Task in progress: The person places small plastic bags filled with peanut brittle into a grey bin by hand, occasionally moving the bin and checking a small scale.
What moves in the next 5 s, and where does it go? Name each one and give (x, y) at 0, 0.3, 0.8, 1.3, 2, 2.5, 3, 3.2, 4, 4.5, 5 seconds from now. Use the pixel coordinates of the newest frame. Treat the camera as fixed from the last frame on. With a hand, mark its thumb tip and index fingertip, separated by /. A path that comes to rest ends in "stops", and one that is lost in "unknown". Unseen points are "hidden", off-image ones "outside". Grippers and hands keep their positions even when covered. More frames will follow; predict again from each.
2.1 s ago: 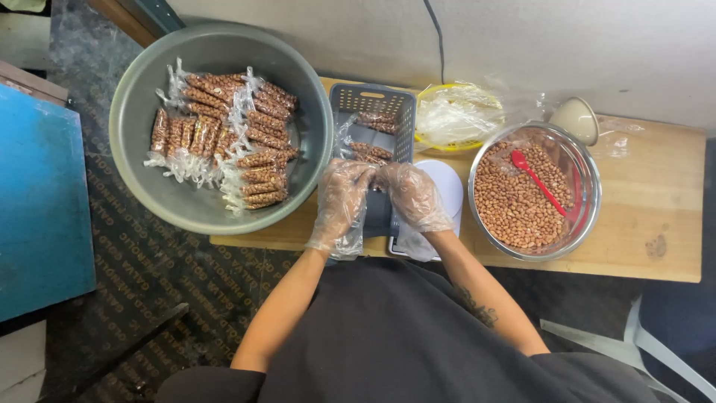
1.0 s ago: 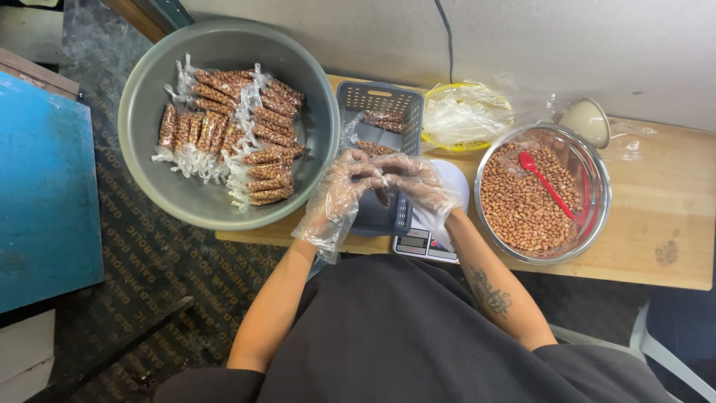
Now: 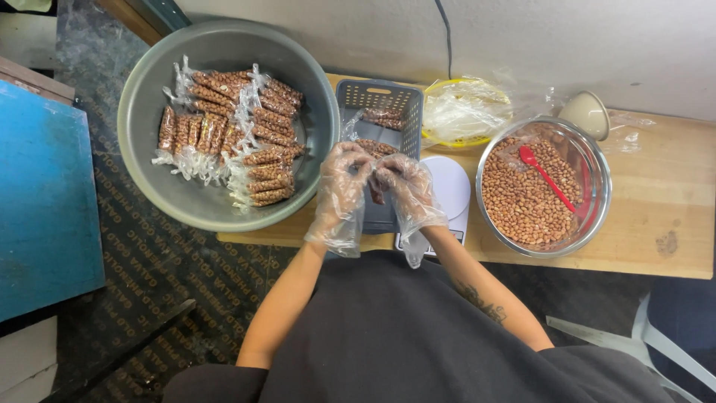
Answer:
small plastic bag of peanuts: (376, 191) (379, 197) (375, 189) (366, 188) (261, 142) (257, 130) hidden hidden hidden hidden hidden
small plastic bag of peanuts: hidden hidden hidden (382, 177) (382, 177) (382, 177) (382, 177) (382, 177) (359, 157) (356, 158) (365, 164)
left hand: (369, 164)/(372, 164) (376, 169)/(374, 166) (388, 178)/(383, 148) (383, 180)/(381, 165) (246, 131)/(243, 127) (247, 128)/(240, 126) (260, 128)/(242, 113) (348, 157)/(357, 154) (366, 203)/(358, 195) (370, 185)/(370, 178) (373, 171)/(365, 144)
right hand: (378, 169)/(376, 169) (373, 169)/(375, 160) (385, 162)/(388, 158) (393, 152)/(393, 148) (268, 154)/(268, 137) (268, 136)/(267, 130) (314, 121)/(310, 113) (389, 128)/(385, 121) (357, 145)/(367, 148) (358, 153)/(363, 154) (373, 147)/(372, 138)

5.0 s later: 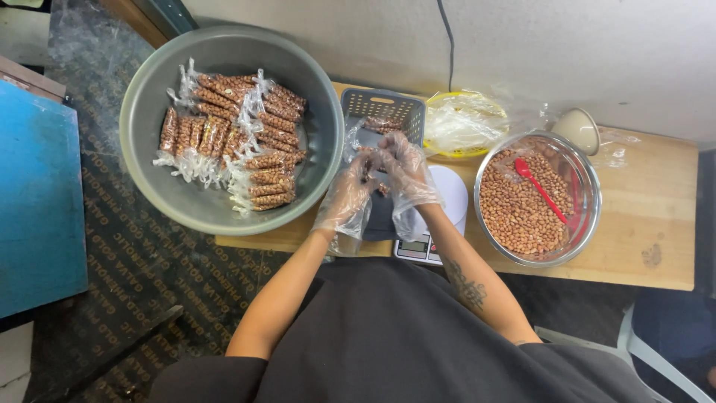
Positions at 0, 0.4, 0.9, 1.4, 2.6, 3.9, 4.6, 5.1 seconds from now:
small plastic bag of peanuts: (370, 171) (379, 176) (366, 179) (366, 184) (376, 186) (394, 183) stops
left hand: (381, 179)/(373, 152) (409, 182)/(407, 171) (366, 159)/(373, 166) (366, 178)/(371, 194) (392, 191)/(386, 196) (385, 151)/(377, 173) (398, 170)/(396, 169) (398, 177)/(396, 174)
right hand: (381, 155)/(379, 146) (391, 142)/(389, 139) (381, 146)/(402, 129) (376, 152)/(378, 164) (409, 174)/(407, 177) (378, 187)/(383, 197) (389, 180)/(382, 178) (396, 169)/(391, 169)

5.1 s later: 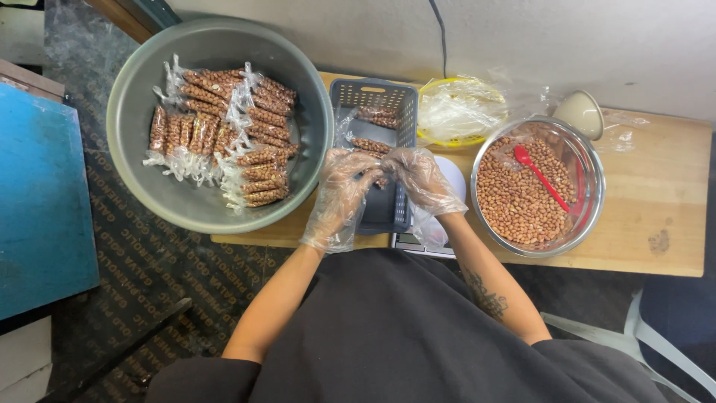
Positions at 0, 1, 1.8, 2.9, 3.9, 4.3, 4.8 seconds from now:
small plastic bag of peanuts: (380, 180) (378, 185) (369, 199) (371, 201) (265, 148) (254, 157) hidden
left hand: (383, 172)/(380, 169) (383, 173)/(376, 167) (373, 169)/(369, 167) (396, 189)/(385, 158) (274, 152)/(270, 148) (253, 161)/(250, 147) (329, 150)/(330, 129)
right hand: (382, 163)/(377, 162) (379, 162)/(377, 156) (378, 166)/(380, 161) (384, 176)/(383, 169) (276, 157)/(269, 146) (253, 160)/(256, 146) (344, 121)/(339, 120)

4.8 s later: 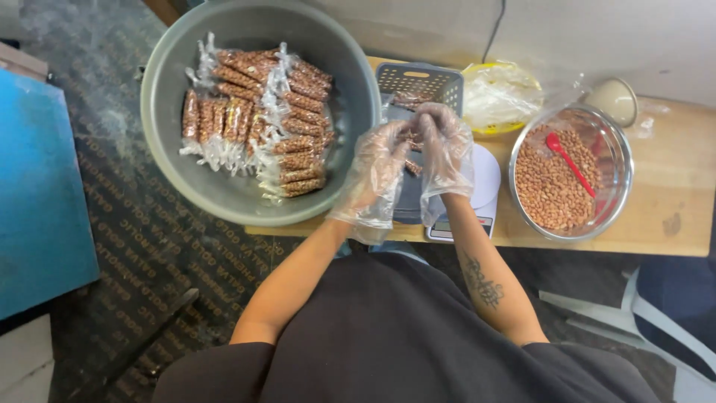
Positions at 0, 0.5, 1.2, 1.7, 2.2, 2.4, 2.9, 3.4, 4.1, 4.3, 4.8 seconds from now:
small plastic bag of peanuts: (412, 167) (410, 159) (444, 156) (465, 186) (457, 196) (440, 196) (415, 175) (450, 178) (433, 172) (443, 174) (448, 172)
left hand: (409, 142)/(414, 120) (416, 146)/(411, 130) (462, 151)/(461, 141) (475, 177)/(482, 187) (460, 180)/(470, 193) (455, 170)/(460, 178) (436, 173)/(433, 173) (460, 156)/(462, 158) (454, 151)/(451, 152) (450, 167)/(453, 162) (456, 165)/(452, 165)
right hand: (424, 112)/(416, 111) (402, 150)/(404, 148) (436, 158)/(436, 146) (465, 142)/(461, 139) (470, 143)/(463, 150) (460, 120)/(453, 125) (434, 159)/(430, 153) (447, 150)/(440, 144) (408, 172)/(405, 173) (427, 167)/(426, 168) (457, 153)/(449, 151)

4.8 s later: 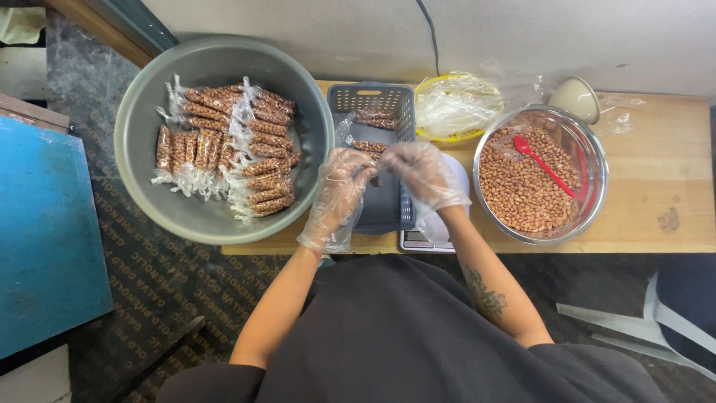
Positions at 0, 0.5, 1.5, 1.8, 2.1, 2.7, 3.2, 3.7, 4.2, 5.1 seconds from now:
small plastic bag of peanuts: (375, 178) (379, 189) (365, 190) (368, 194) (378, 187) (366, 201) (299, 166) (266, 144) (281, 134) (281, 134)
left hand: (378, 170)/(375, 170) (376, 174)/(371, 170) (365, 162)/(363, 159) (370, 167)/(368, 165) (372, 164)/(368, 160) (374, 189)/(375, 173) (272, 162)/(269, 157) (255, 156)/(252, 156) (358, 174)/(357, 172) (369, 180)/(358, 173)
right hand: (381, 159)/(376, 158) (375, 167)/(370, 159) (367, 165)/(364, 157) (365, 169)/(367, 163) (370, 168)/(376, 160) (386, 158)/(384, 148) (295, 189)/(296, 171) (266, 158)/(254, 144) (359, 158)/(358, 151) (369, 153)/(373, 149)

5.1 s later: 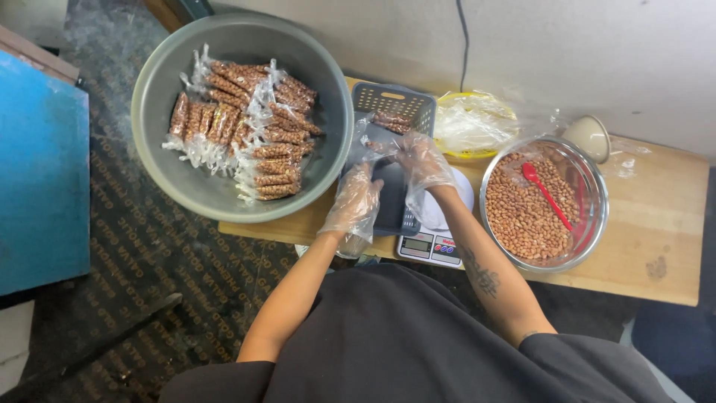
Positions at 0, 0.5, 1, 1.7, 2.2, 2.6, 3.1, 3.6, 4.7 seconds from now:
small plastic bag of peanuts: (386, 149) (401, 182) (379, 197) (372, 197) (370, 182) (388, 191) (389, 185) (385, 186) (396, 181)
left hand: (382, 180)/(372, 170) (408, 161)/(402, 154) (394, 179)/(390, 200) (380, 175)/(386, 184) (387, 178)/(386, 184) (398, 168)/(397, 173) (391, 147)/(388, 155) (392, 164)/(390, 164) (400, 177)/(395, 174)
right hand: (390, 152)/(393, 149) (407, 157)/(408, 149) (413, 127)/(405, 154) (430, 140)/(425, 145) (394, 165)/(390, 159) (411, 162)/(403, 170) (382, 172)/(369, 165) (369, 182)/(373, 180) (400, 170)/(388, 157)

